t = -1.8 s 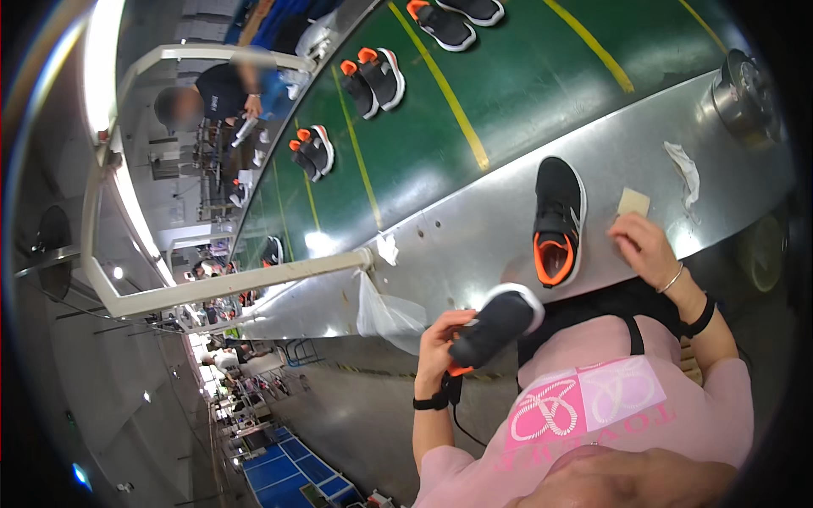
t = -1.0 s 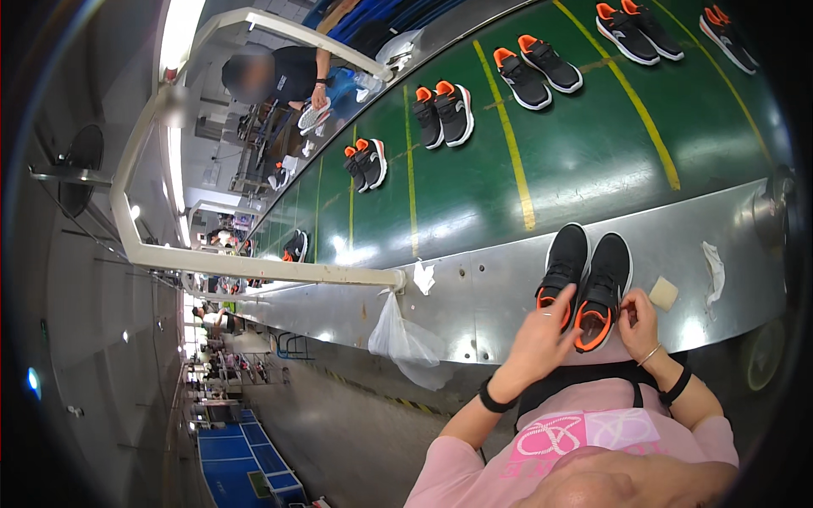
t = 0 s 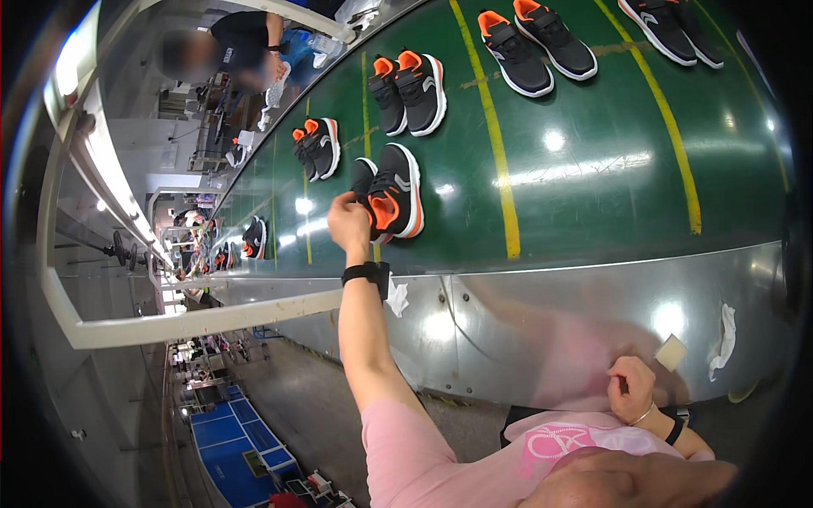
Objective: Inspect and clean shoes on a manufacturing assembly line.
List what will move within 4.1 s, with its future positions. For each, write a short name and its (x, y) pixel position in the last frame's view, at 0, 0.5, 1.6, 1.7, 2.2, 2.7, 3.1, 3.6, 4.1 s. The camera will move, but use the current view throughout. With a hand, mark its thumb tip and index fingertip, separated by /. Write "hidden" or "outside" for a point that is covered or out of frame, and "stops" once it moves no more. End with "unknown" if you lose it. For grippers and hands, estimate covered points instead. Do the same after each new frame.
black and orange sneaker, left foot: (363, 188) (342, 222) stops
black and orange sneaker, right foot: (398, 190) hidden (335, 296) stops
black and orange sneaker, left foot: (420, 93) (428, 94) (478, 356) (494, 372) (508, 362) (526, 356) stops
black and orange sneaker, right foot: (387, 97) hidden (520, 343) (531, 365) (553, 341) (584, 358) (579, 361) (576, 370) (581, 373)
left hand: (352, 204)/(350, 193) (429, 73)/(386, 53) (502, 371)/(504, 369) (506, 401)/(515, 399) (529, 381)/(488, 352) (517, 371)/(522, 348) (519, 375)/(525, 353) (516, 377)/(522, 359) (514, 383)/(519, 366)
right hand: (617, 379)/(615, 373) (620, 389)/(621, 386) (630, 366)/(627, 354) (632, 361)/(630, 344) (588, 349)/(591, 317) (615, 362)/(598, 341) (608, 361)/(588, 352) (604, 372)/(589, 351) (606, 377)/(588, 359)

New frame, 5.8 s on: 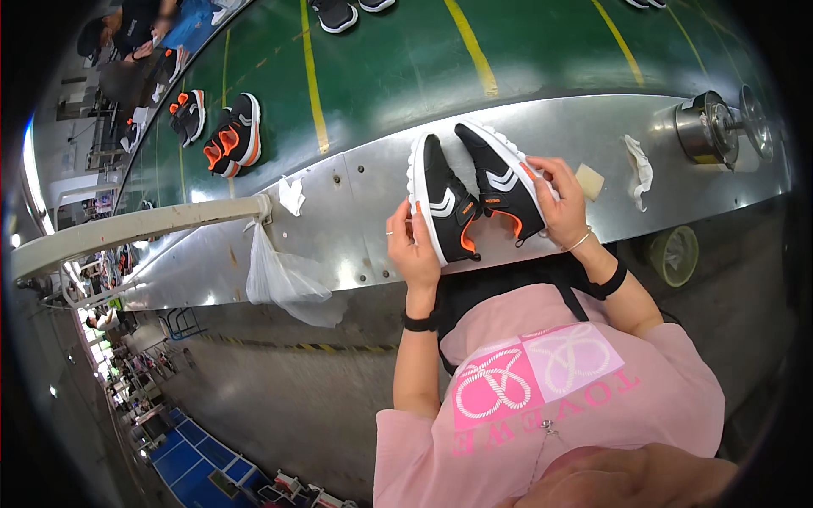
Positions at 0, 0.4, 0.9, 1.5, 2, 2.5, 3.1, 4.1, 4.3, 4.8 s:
black and orange sneaker, left foot: (441, 201) (441, 198) (441, 197) (439, 201) (439, 201) (444, 203) (440, 212) (430, 193) (415, 190) (410, 184)
black and orange sneaker, right foot: (502, 180) (505, 178) (506, 177) (503, 178) (504, 180) (501, 189) (507, 194) (483, 173) (472, 175) (464, 179)
left hand: (416, 217)/(405, 201) (406, 219)/(406, 204) (405, 219)/(407, 205) (403, 220)/(406, 205) (428, 214)/(410, 196) (447, 231)/(414, 205) (430, 233)/(413, 210) (396, 208)/(420, 191) (397, 220)/(386, 206) (451, 219)/(422, 180)
right hand: (537, 181)/(531, 161) (541, 176)/(534, 159) (543, 175)/(534, 160) (541, 176)/(533, 160) (530, 182)/(524, 160) (532, 203)/(529, 173) (544, 189)/(534, 167) (522, 188)/(508, 162) (511, 217)/(503, 195) (501, 220)/(498, 220)

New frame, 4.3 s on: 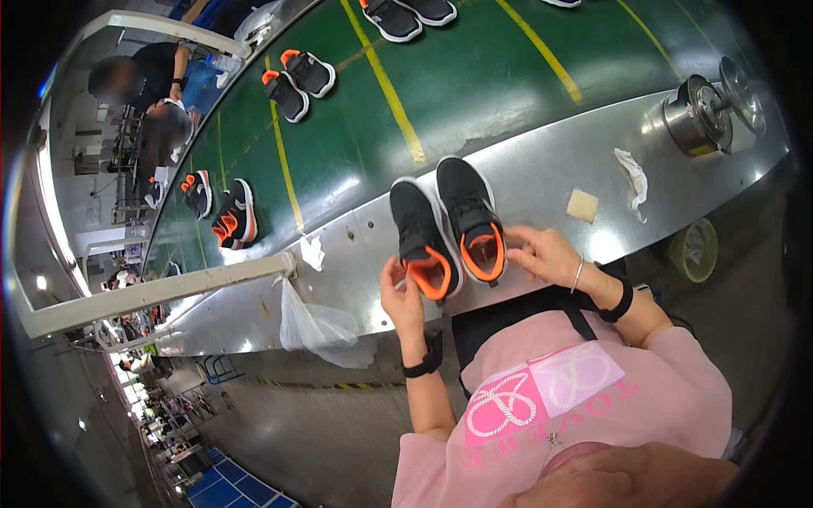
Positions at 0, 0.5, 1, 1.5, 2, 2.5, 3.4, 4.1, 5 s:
black and orange sneaker, left foot: (422, 237) (414, 236) (364, 181) (302, 156) stops
black and orange sneaker, right foot: (470, 218) (461, 226) (408, 178) (349, 133) stops
black and orange sneaker, left foot: (429, 9) (429, 9) (429, 9) (429, 9) (401, 12) (428, 20) (444, 238) (464, 237) (476, 233)
black and orange sneaker, right foot: (390, 19) (390, 19) (390, 19) (390, 19) (374, 35) (387, 40) (502, 212) (516, 210) (534, 213)
left hand: (407, 269)/(396, 257) (453, 264)/(422, 232) (380, 203)/(366, 176) (327, 79)/(315, 66) (400, 7)/outside (404, 32)/(375, 15) (435, 263)/(424, 237) (456, 259)/(465, 235) (470, 259)/(471, 239)
right hand: (508, 254)/(501, 233) (502, 257)/(500, 257) (505, 262)/(499, 261) (502, 271)/(495, 269) (518, 267)/(507, 261) (519, 359)/(512, 353) (501, 231)/(500, 202) (537, 218)/(512, 212) (558, 226)/(532, 212)

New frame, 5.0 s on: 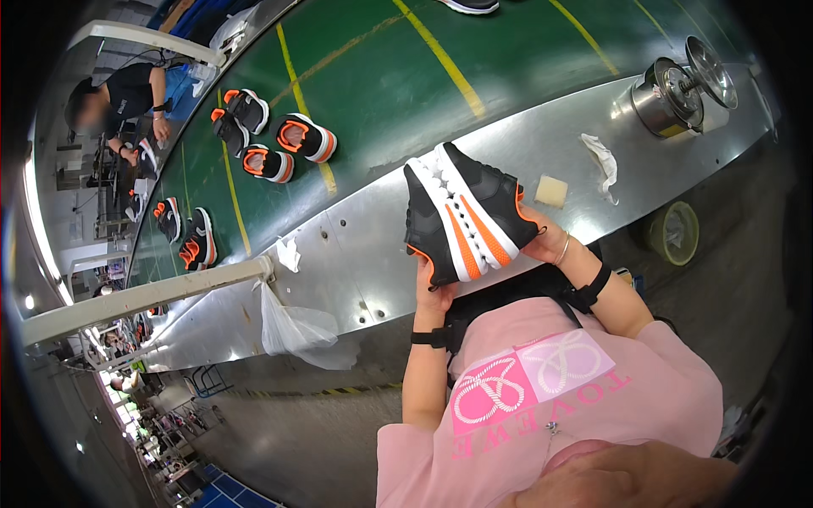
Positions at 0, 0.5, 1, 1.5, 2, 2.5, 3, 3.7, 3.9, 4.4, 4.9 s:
black and orange sneaker, right foot: (490, 201) (490, 197) (504, 199) (514, 196) (514, 201) (512, 197) (495, 189) stops
left hand: (431, 251)/(432, 232) (429, 252)/(433, 232) (442, 272)/(440, 243) (440, 271)/(405, 231) (447, 267)/(414, 246) (443, 264)/(413, 243) (429, 238)/(415, 220) (417, 240)/(414, 221) stops
right hand: (514, 212)/(489, 201) (518, 206)/(492, 200) (529, 213)/(503, 209) (542, 210)/(520, 188) (537, 224)/(541, 188) (539, 227)/(544, 194) (522, 185)/(516, 167) (526, 176)/(518, 163) stops

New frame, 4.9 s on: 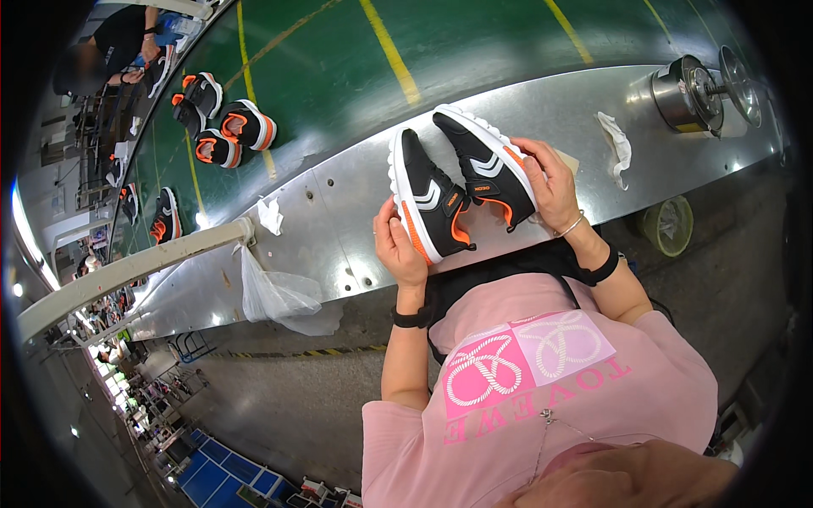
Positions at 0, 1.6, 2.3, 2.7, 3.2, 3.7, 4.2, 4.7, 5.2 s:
black and orange sneaker, left foot: (427, 197) (426, 184) (426, 181) (428, 181) (413, 182) (402, 175) (410, 157) (327, 111) (283, 99)
black and orange sneaker, right foot: (486, 165) (478, 156) (480, 153) (480, 153) (474, 158) (462, 165) (464, 161) (378, 106) (313, 75)
left hand: (392, 220)/(392, 199) (391, 201)/(419, 180) (386, 197)/(418, 177) (390, 198)/(421, 180) (387, 200)/(404, 183) (388, 203)/(379, 187) (443, 191)/(430, 156) (353, 139)/(334, 111) (281, 86)/(279, 77)
right hand: (528, 158)/(517, 143) (521, 154)/(492, 142) (525, 152)/(493, 142) (524, 153)/(492, 144) (507, 180)/(488, 169) (499, 198)/(495, 187) (502, 189)/(496, 188) stops

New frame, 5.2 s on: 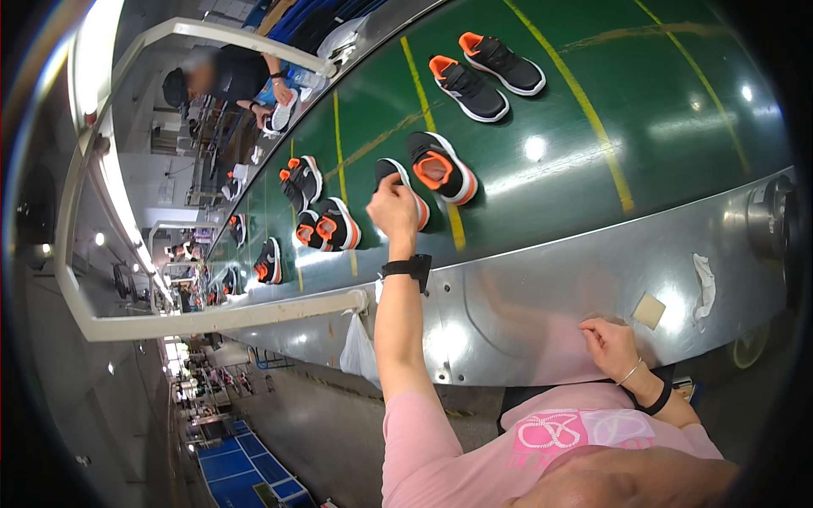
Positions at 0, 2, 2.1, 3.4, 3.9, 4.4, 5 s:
black and orange sneaker, left foot: (399, 190) (384, 215) stops
black and orange sneaker, left foot: (503, 63) (537, 350) (538, 352) (531, 318) (535, 319) stops
black and orange sneaker, right foot: (469, 89) (469, 89) (469, 89) (580, 301) (590, 293) stops
left hand: (397, 185)/(396, 175) (511, 354)/(527, 347) (510, 354)/(528, 345) (515, 323)/(526, 305) (526, 327)/(531, 307) (522, 327)/(534, 307) (530, 330)/(534, 308)
right hand: (588, 332)/(584, 328) (599, 314)/(594, 305) (598, 313)/(596, 301) (601, 310)/(586, 291) (610, 307)/(595, 292) stops

